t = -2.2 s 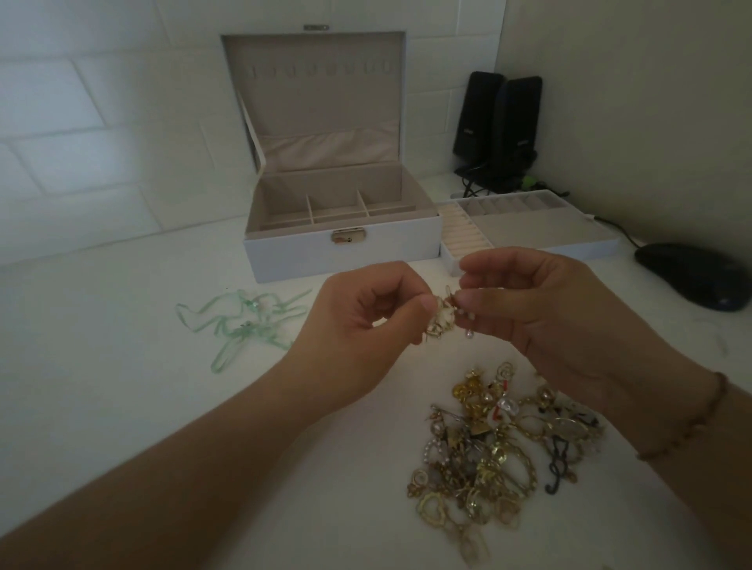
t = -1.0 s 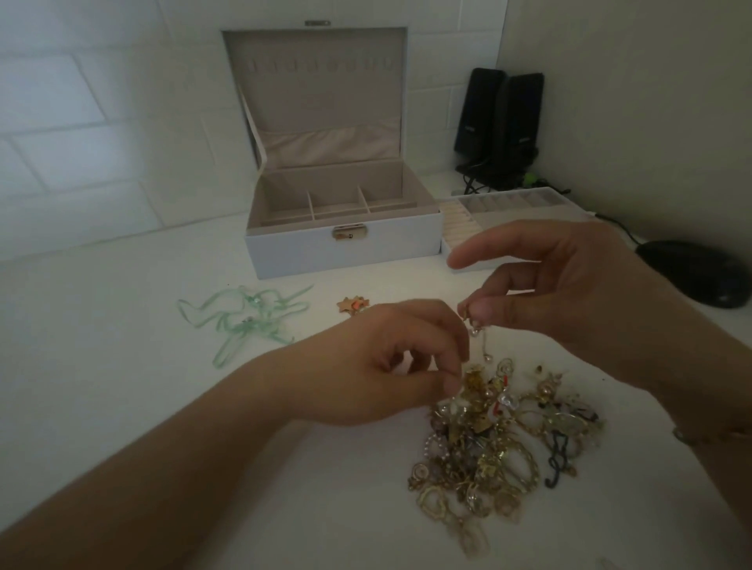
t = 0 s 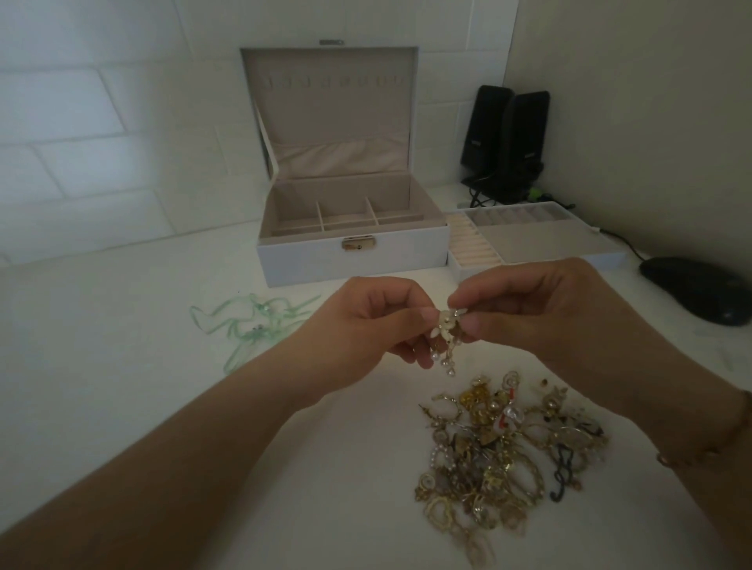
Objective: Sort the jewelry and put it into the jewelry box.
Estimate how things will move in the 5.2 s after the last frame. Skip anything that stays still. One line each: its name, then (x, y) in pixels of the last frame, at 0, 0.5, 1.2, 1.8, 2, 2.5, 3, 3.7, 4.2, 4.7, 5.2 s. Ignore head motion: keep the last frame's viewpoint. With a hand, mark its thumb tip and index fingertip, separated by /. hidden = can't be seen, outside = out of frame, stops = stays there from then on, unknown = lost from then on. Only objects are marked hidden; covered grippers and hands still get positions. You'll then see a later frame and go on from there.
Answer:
white flower dangle earring: (450, 324) (465, 331) (450, 315) (425, 304) (400, 303) (404, 311) (417, 312) stops
white flower dangle earring: (444, 334) (446, 327) (445, 322) (423, 307) (399, 305) (402, 314) (414, 316) stops
thin gold open hoop earring: (442, 408) (442, 408) (442, 408) (442, 408) (442, 408) (442, 408) (442, 408) (445, 397) (437, 380) hidden hidden
gold pearl hoop earring: (524, 478) (524, 478) (524, 478) (524, 478) (524, 478) (524, 478) (524, 478) (524, 478) (524, 478) (517, 457) (495, 404)
left hand: (434, 316)/(438, 333) (434, 301)/(436, 323) (441, 296)/(445, 316) (390, 321)/(391, 304) (364, 308)/(371, 304) (367, 306)/(375, 300) (439, 426)/(451, 406) (453, 386)/(444, 387) (443, 370)/(434, 372) (434, 433)/(439, 421) (470, 430)/(463, 409)
right hand: (463, 327)/(451, 303) (481, 349)/(459, 309) (456, 318)/(443, 312) (431, 299)/(425, 301) (409, 293)/(403, 301) (397, 285)/(409, 290) (501, 344)/(490, 343) (538, 462)/(513, 433) (549, 441)/(512, 413) (517, 477)/(493, 448) (492, 415)/(486, 411)

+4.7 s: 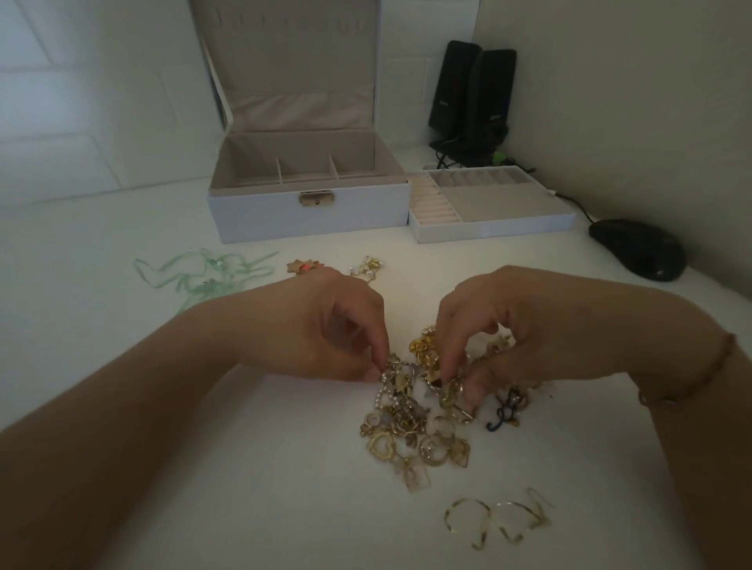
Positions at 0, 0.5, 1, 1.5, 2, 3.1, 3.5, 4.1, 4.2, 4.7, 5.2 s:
gold pearl hoop earring: (456, 394) (439, 347) (424, 305) (399, 325) (396, 329) (382, 321) (393, 293) (439, 262) (437, 265) (429, 261) (429, 263)
gold pearl hoop earring: (483, 372) (483, 372) (483, 372) (484, 372) (485, 372) (502, 332) (399, 295) (439, 262) (437, 265) (429, 261) (429, 263)
left hand: (382, 377)/(387, 366) (412, 368)/(408, 352) (430, 314)/(414, 299) (413, 302)/(422, 303) (411, 309)/(418, 311) (391, 323)/(397, 321) (379, 306)/(382, 309) (357, 263)/(354, 243) (359, 267)/(356, 246) (383, 289)/(391, 267) (392, 365)/(397, 359)
right hand: (451, 409)/(433, 385) (434, 355)/(428, 352) (418, 301)/(411, 304) (460, 400)/(478, 374) (499, 347)/(503, 344) (489, 320)/(481, 330) (376, 324)/(381, 284) (445, 255)/(440, 252) (443, 251)/(440, 249) (425, 264)/(425, 240) (433, 351)/(410, 334)

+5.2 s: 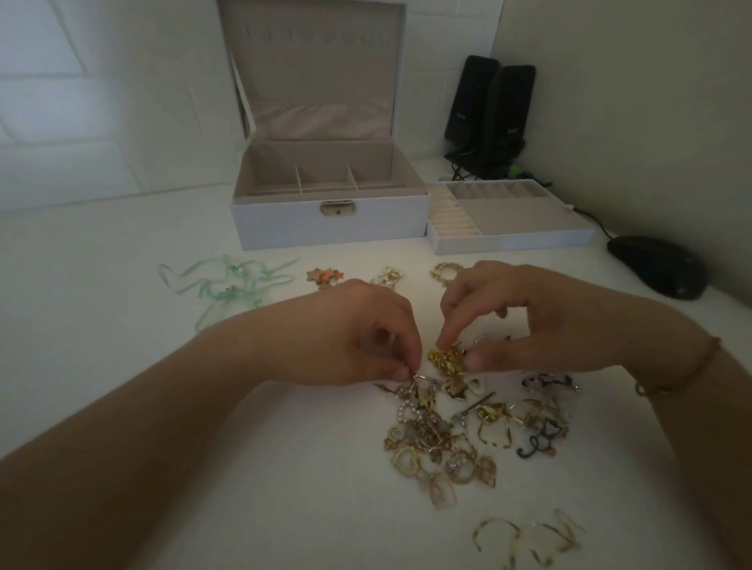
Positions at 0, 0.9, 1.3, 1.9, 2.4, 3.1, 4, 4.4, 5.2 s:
thin gold open hoop earring: (411, 383) (375, 344) (379, 344) (379, 347) (381, 349) (381, 352) (380, 351) (381, 351) (394, 358)
left hand: (415, 378)/(420, 371) (389, 340)/(395, 340) (390, 337)/(397, 337) (392, 337)/(399, 339) (391, 341)/(398, 341) (393, 341)/(399, 339) (388, 339)/(398, 338) (388, 340)/(400, 338) (410, 349)/(417, 347)
right hand: (460, 365)/(436, 347) (481, 487)/(427, 437) (513, 332)/(491, 314) (492, 383)/(452, 354) (518, 430)/(451, 353) (549, 377)/(519, 341) (515, 417)/(458, 351) (546, 388)/(494, 331) (508, 381)/(471, 335)

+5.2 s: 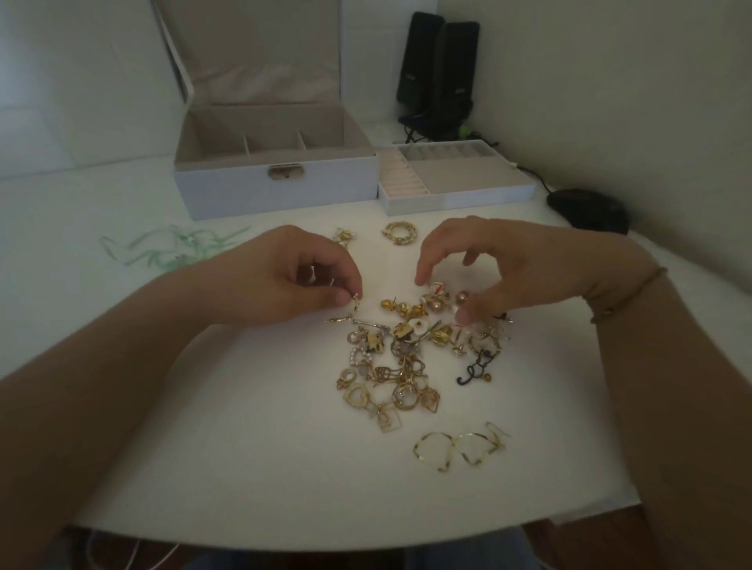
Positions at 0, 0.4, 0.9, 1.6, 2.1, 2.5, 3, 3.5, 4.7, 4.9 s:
thin gold open hoop earring: (344, 309) (344, 312) (325, 316) (296, 325) stops
red and white pearl earring: hidden hidden hidden hidden hidden hidden (465, 281) (486, 280) (459, 276) hidden
pearl heart earring: (360, 356) (360, 356) (360, 356) (360, 356) (360, 356) (361, 355) (337, 363) stops
left hand: (355, 297)/(364, 298) (348, 300)/(357, 300) (342, 306)/(349, 304) (197, 192)/(196, 186) (302, 262)/(308, 250) (353, 369)/(379, 338) (345, 352)/(356, 332) (311, 293)/(320, 279) stops
right hand: (448, 321)/(415, 284) (475, 282)/(451, 270) (473, 305)/(449, 296) (466, 267)/(443, 253) (458, 309)/(438, 305) (469, 290)/(464, 289) (470, 268)/(467, 269) (488, 268)/(487, 273) (452, 278)/(448, 271) (457, 276)/(460, 270)

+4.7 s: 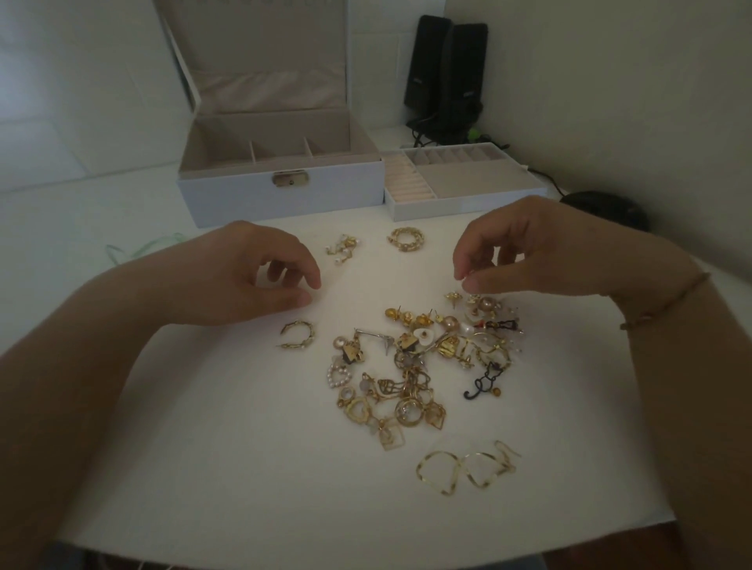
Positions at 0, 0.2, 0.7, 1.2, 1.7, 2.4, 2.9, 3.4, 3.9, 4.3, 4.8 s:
red and white pearl earring: (466, 284) hidden hidden hidden hidden hidden hidden (460, 237) stops
red and white pearl earring: (466, 327) (466, 327) (466, 327) (468, 327) (468, 290) hidden hidden (448, 238) stops
wavy gold wire earring: (465, 469) (465, 469) (465, 469) (465, 469) (465, 469) (465, 469) (465, 469) (465, 469) (591, 276) (495, 336) (545, 245)
wavy gold wire earring: (474, 349) (474, 349) (474, 349) (474, 349) (474, 349) (474, 349) (474, 349) (474, 349) (474, 349) (473, 345) (526, 287)
left hand: (312, 298)/(322, 289) (313, 297)/(324, 289) (309, 296)/(321, 289) (309, 297)/(321, 290) (306, 295)/(318, 286) (306, 294)/(318, 290) (309, 293)/(320, 284) (304, 275)/(310, 266) (307, 278)/(315, 272) (305, 283)/(314, 277) (301, 281)/(313, 273)
right hand: (459, 287)/(455, 279) (464, 285)/(467, 279) (489, 291)/(474, 282) (466, 328)/(451, 318) (464, 295)/(447, 289) (438, 236)/(444, 229) (436, 231)/(439, 220) unknown

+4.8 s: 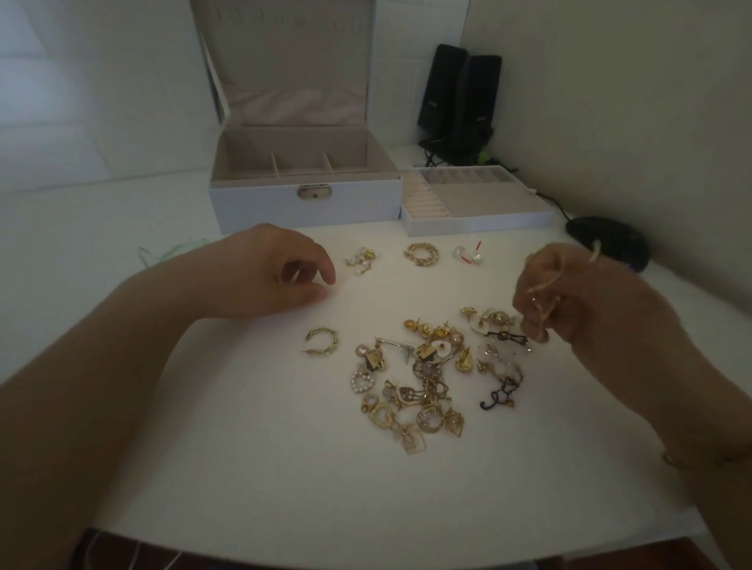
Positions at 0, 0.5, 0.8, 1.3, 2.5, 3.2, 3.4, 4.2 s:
thin gold open hoop earring: (322, 342) (322, 342) (322, 342) (322, 342) (269, 303) (330, 364) stops
wavy gold wire earring: (564, 268) (552, 202) (543, 210) hidden (514, 238) stops
wavy gold wire earring: (543, 306) (557, 223) (548, 220) hidden (532, 259) stops
left hand: (327, 291)/(337, 283) (320, 285)/(330, 282) (313, 277)/(321, 270) (322, 290)/(331, 284) (278, 315)/(285, 292) (330, 384)/(354, 352) (339, 351)/(353, 325) (380, 353)/(386, 347)
right hand: (525, 286)/(541, 300) (548, 193)/(546, 195) (513, 211)/(526, 245) (494, 227)/(525, 239) (532, 196)/(528, 205) (450, 367)/(443, 356) (457, 334)/(454, 329) (485, 333)/(475, 323)

